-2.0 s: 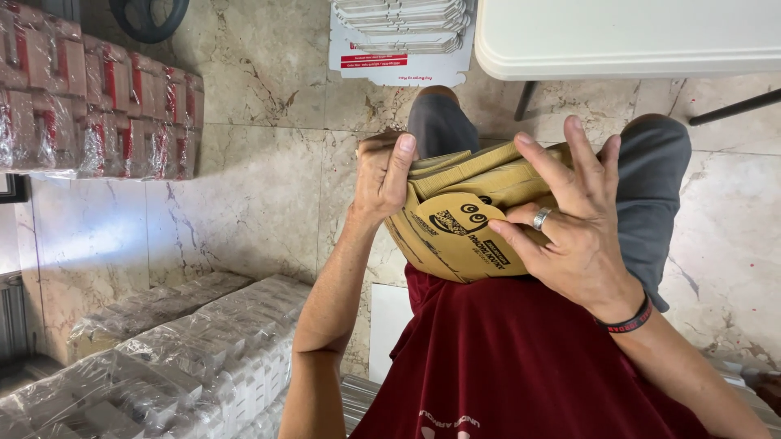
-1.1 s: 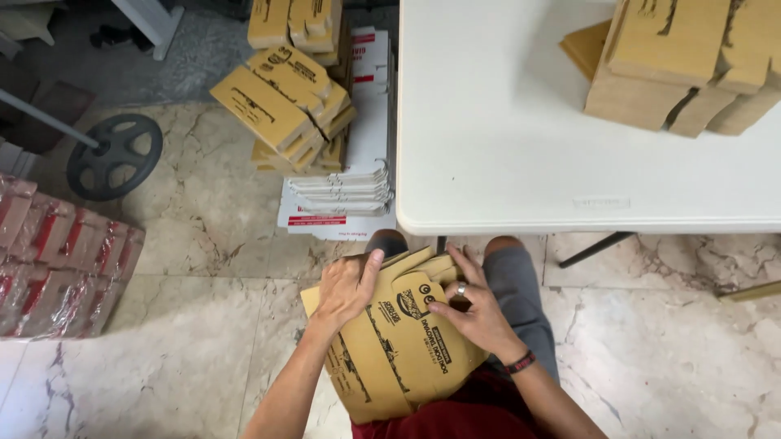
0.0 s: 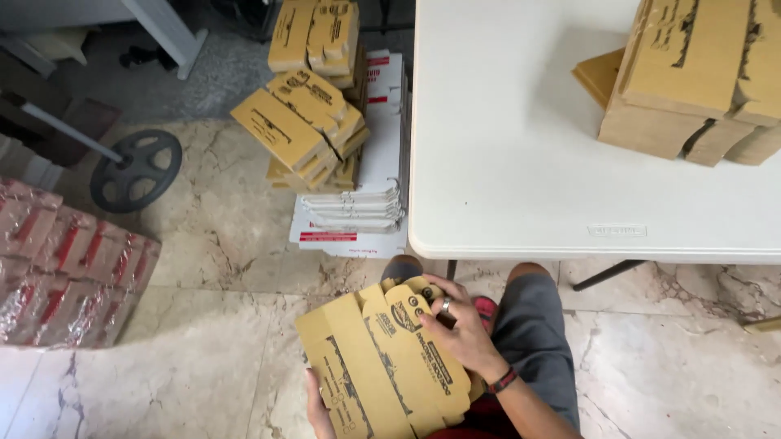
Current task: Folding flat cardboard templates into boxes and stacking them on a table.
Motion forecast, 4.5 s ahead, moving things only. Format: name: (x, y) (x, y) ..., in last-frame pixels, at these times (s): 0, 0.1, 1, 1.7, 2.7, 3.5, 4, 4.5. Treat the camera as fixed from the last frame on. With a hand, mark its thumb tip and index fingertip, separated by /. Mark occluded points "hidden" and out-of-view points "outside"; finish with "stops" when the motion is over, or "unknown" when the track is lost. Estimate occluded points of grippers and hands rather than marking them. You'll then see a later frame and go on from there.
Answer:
bundle of flat brown box templates: (384, 363) (382, 356) (481, 140) (495, 159) stops
bundle of flat brown box templates: hidden hidden (742, 36) (768, 34) (738, 50) (758, 39) (675, 76) (454, 351)
left hand: (307, 367)/(346, 345) (312, 360)/(351, 343) (412, 209)/(408, 204) outside/(656, 25) (675, 70)/(649, 62) (671, 73)/(643, 52) (604, 61)/(598, 68) (417, 332)/(393, 343)
right hand: (421, 318)/(435, 323) (413, 311)/(430, 318) (472, 79)/(480, 78) outside outside outside (774, 73)/(754, 71) (521, 336)/(566, 262)

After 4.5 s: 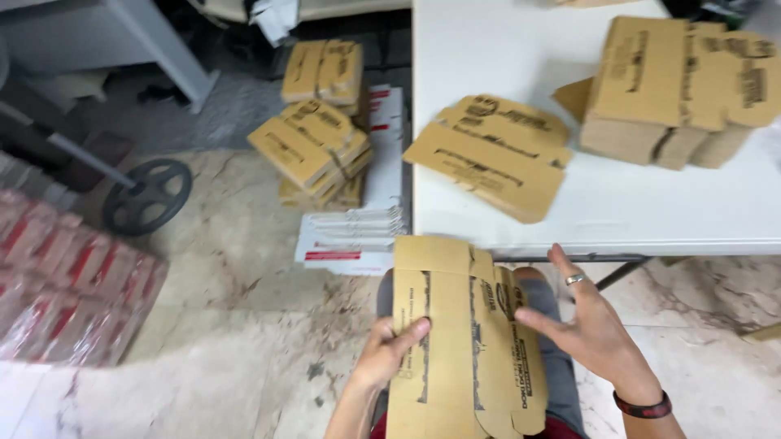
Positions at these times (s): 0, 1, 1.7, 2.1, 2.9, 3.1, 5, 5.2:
bundle of flat brown box templates: (461, 341) (427, 354) (414, 357) (412, 361) (410, 362) (409, 364) (402, 357) (402, 344)
left hand: (427, 321)/(404, 334) (367, 356)/(371, 331) (352, 356)/(358, 329) (343, 362)/(349, 335) (345, 361)/(349, 337) (346, 363)/(349, 339) (339, 366)/(340, 341) (341, 360)/(342, 331)
right hand: (522, 312)/(559, 247) (535, 231)/(496, 226) (465, 354)/(444, 338) (460, 367)/(452, 349) (470, 379)/(455, 289) (468, 380)/(454, 291) (465, 326)/(443, 268) (450, 335)/(452, 333)

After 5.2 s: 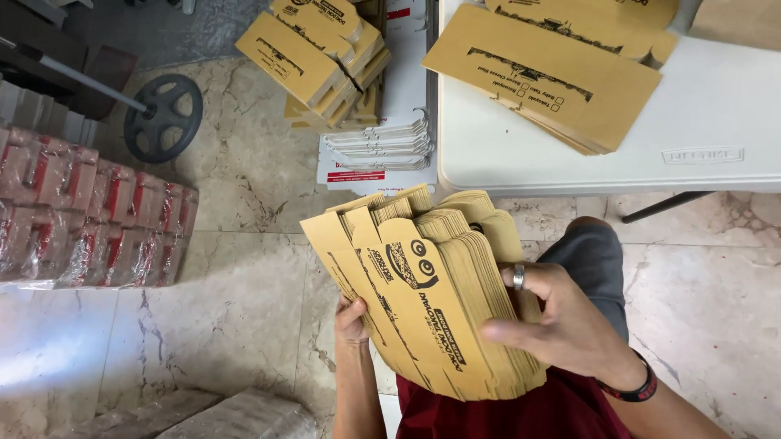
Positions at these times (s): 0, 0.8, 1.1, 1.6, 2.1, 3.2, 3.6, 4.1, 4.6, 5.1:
bundle of flat brown box templates: (427, 293) (433, 291) (431, 293) (424, 278) (444, 296) (449, 303) (447, 301) (426, 292) (552, 129) (545, 54)
thin bundle of brown box templates: hidden hidden hidden hidden hidden hidden hidden hidden (377, 293) (516, 182)
left hand: (366, 302)/(365, 272) (367, 287)/(366, 256) (368, 286)/(367, 256) (364, 289)/(360, 256) (367, 292)/(366, 260) (373, 297)/(372, 264) (377, 295)/(379, 265) (402, 310)/(401, 285) (360, 300)/(379, 288) unknown
right hand: (480, 314)/(483, 307) (467, 285)/(465, 278) (459, 290)/(452, 271) (464, 280)/(453, 278) (463, 308)/(488, 287) (476, 327)/(475, 265) (474, 322)/(474, 260) (445, 309)/(459, 257) (614, 66)/(610, 58) outside

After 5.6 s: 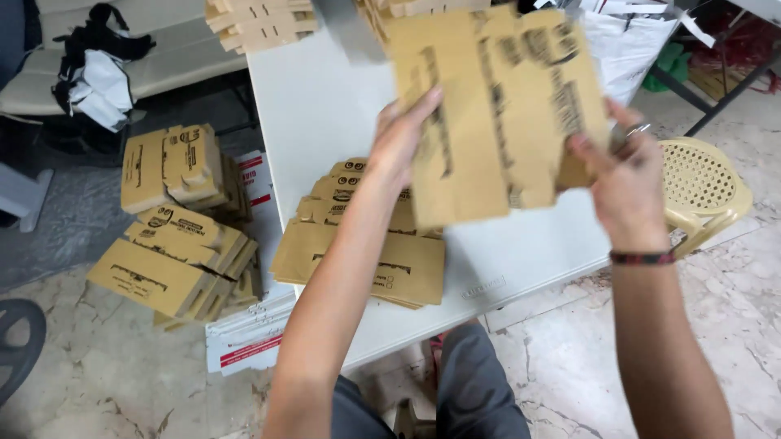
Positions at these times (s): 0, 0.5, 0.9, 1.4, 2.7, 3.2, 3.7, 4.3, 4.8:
bundle of flat brown box templates: (372, 250) (372, 250) (347, 245) (331, 277) (344, 261) (343, 258) (336, 258) (346, 256) (332, 231)
thin bundle of brown box templates: (498, 116) (509, 136) stops
left hand: (436, 96)/(425, 94) (321, 180)/(281, 169) (299, 237)/(280, 236) (291, 305)/(281, 292) (301, 297)/(250, 261) (303, 298)/(264, 264) (303, 299)/(263, 264) (297, 302)/(236, 272) (288, 264)/(279, 256)
right hand: (568, 141)/(585, 104) (526, 249)/(532, 232) (392, 256)/(421, 231) (390, 251)/(424, 218) (415, 264)/(438, 210) (417, 257)/(435, 212) (422, 242)/(428, 239) (423, 257)/(436, 220) (394, 214)/(405, 208)

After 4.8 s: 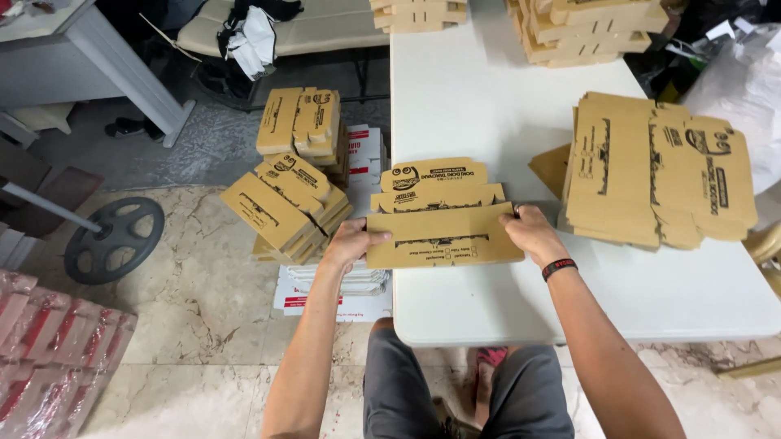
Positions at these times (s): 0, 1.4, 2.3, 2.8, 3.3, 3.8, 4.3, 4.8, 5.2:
bundle of flat brown box templates: (439, 217) (431, 175) (427, 169) stops
thick bundle of brown box templates: hidden hidden (656, 162) (673, 145) (610, 152) (476, 264) (487, 246) (477, 263) (484, 268)
left hand: (395, 235)/(386, 226) (388, 171)/(365, 161) (596, 220)/(575, 173) (604, 221)/(575, 184) (464, 193)/(415, 129) (414, 285)/(393, 244) (423, 282)/(402, 244) (431, 284)/(405, 252) (420, 294)/(381, 247)
right hand: (503, 218)/(513, 215) (489, 168)/(501, 152) (701, 163)/(741, 160) (718, 122)/(741, 128) (602, 167)/(658, 152) (504, 273)/(506, 193) (654, 205)/(629, 217) (434, 269)/(438, 189) (455, 274)/(509, 251)

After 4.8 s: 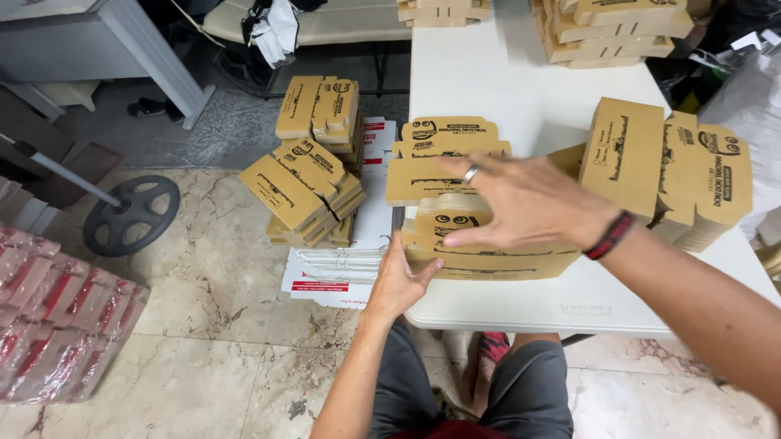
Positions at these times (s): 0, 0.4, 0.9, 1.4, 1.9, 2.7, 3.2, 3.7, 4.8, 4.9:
thick bundle of brown box templates: (488, 244) (495, 249) (524, 264) (552, 356) (483, 357) (425, 376) (385, 388) (363, 411) (418, 397) (417, 396)
left hand: (441, 264)/(418, 233) (430, 272)/(395, 226) (478, 266)/(460, 255) (497, 312)/(489, 288) (405, 328)/(407, 300) (360, 393)/(356, 344) (424, 368)/(436, 312) (394, 361)/(377, 386) (410, 337)/(401, 341) (413, 335)/(397, 348)
right hand: (448, 242)/(456, 168) (468, 250)/(521, 231) (559, 251)/(595, 298) (580, 274)/(588, 263) (487, 301)/(516, 304) unknown

